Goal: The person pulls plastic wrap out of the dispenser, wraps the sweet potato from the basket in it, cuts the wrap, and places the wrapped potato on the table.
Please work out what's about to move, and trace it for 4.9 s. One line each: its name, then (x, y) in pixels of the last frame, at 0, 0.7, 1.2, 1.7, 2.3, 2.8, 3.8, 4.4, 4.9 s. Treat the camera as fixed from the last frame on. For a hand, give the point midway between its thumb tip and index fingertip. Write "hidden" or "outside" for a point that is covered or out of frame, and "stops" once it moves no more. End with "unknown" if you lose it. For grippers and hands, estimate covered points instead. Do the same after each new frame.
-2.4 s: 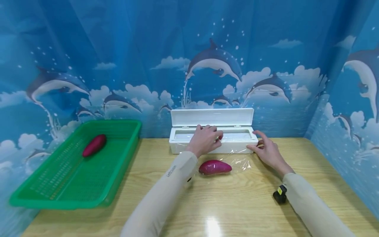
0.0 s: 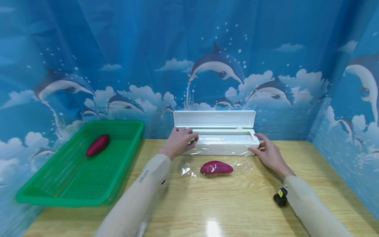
left hand: (196, 143) (192, 143) (183, 144) (178, 143) (194, 146) (190, 154) (185, 153) (182, 158) (188, 159)
right hand: (253, 140) (252, 140) (252, 140) (251, 140) (252, 140) (251, 137) (252, 137) (253, 138) (256, 149)

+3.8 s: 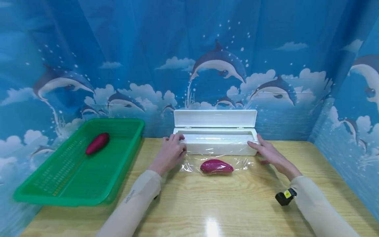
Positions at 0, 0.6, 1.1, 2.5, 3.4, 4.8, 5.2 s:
purple sweet potato: (217, 167) (217, 167) (217, 167) (218, 166) (217, 171) (220, 175) (220, 172)
clear plastic wrap sheet: (218, 159) (217, 161) (219, 164) (221, 169) (219, 171) (221, 174) (223, 172)
left hand: (185, 152) (183, 157) (188, 158) (212, 168) (209, 169) (216, 171) (214, 174)
right hand: (253, 137) (254, 138) (257, 149) (224, 174) (225, 171) (223, 174) (233, 174)

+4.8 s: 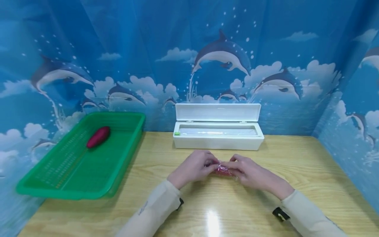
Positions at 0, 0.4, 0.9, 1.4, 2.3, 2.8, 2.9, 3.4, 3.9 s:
purple sweet potato: (221, 169) (222, 167) (222, 166) (220, 161) (230, 161) (272, 151) (281, 148) (295, 146) (297, 147)
clear plastic wrap sheet: (223, 169) (225, 167) (226, 167) (221, 161) (230, 161) (272, 151) (281, 148) (295, 146) (297, 147)
left hand: (218, 165) (216, 169) (218, 166) (218, 162) (212, 149) (204, 142) stops
right hand: (225, 168) (235, 169) (237, 163) (228, 159) (233, 162) (278, 151) (286, 148) (299, 144) (299, 146)

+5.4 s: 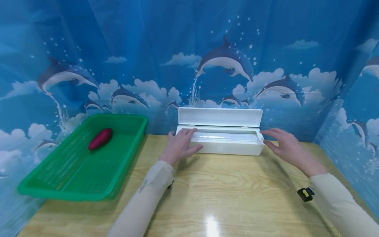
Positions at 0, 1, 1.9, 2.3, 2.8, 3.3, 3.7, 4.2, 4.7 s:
clear plastic wrap sheet: (220, 137) (219, 134) (220, 133) (220, 132) (220, 128) (221, 125) (221, 122) (221, 119) (221, 116)
left hand: (199, 137) (188, 131) (185, 126) (186, 123) (184, 116) (184, 109) (182, 105) (181, 99) (180, 93)
right hand: (262, 138) (249, 132) (252, 129) (254, 126) (258, 119) (261, 111) (262, 107) (264, 100) (267, 94)

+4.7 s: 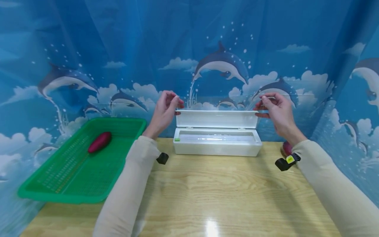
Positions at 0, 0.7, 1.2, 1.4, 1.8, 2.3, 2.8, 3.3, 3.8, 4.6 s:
clear plastic wrap sheet: (218, 118) (219, 114) (219, 111) (219, 110) (220, 111) (221, 121) (222, 134) (221, 149) (220, 165) (220, 175)
left hand: (178, 96) (176, 91) (175, 87) (175, 86) (175, 87) (174, 107) (173, 130) (177, 154) (181, 175) (191, 188)
right hand: (261, 96) (263, 89) (265, 85) (266, 84) (270, 85) (276, 102) (278, 126) (272, 156) (262, 181) (254, 189)

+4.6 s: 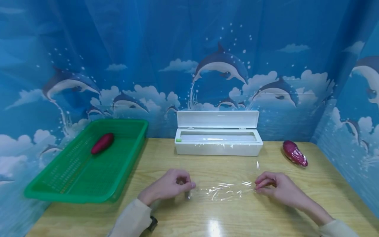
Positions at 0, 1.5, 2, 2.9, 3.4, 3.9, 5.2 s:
left hand: (192, 188) (149, 147) (131, 131) (116, 135) (110, 141) (108, 144) (110, 140)

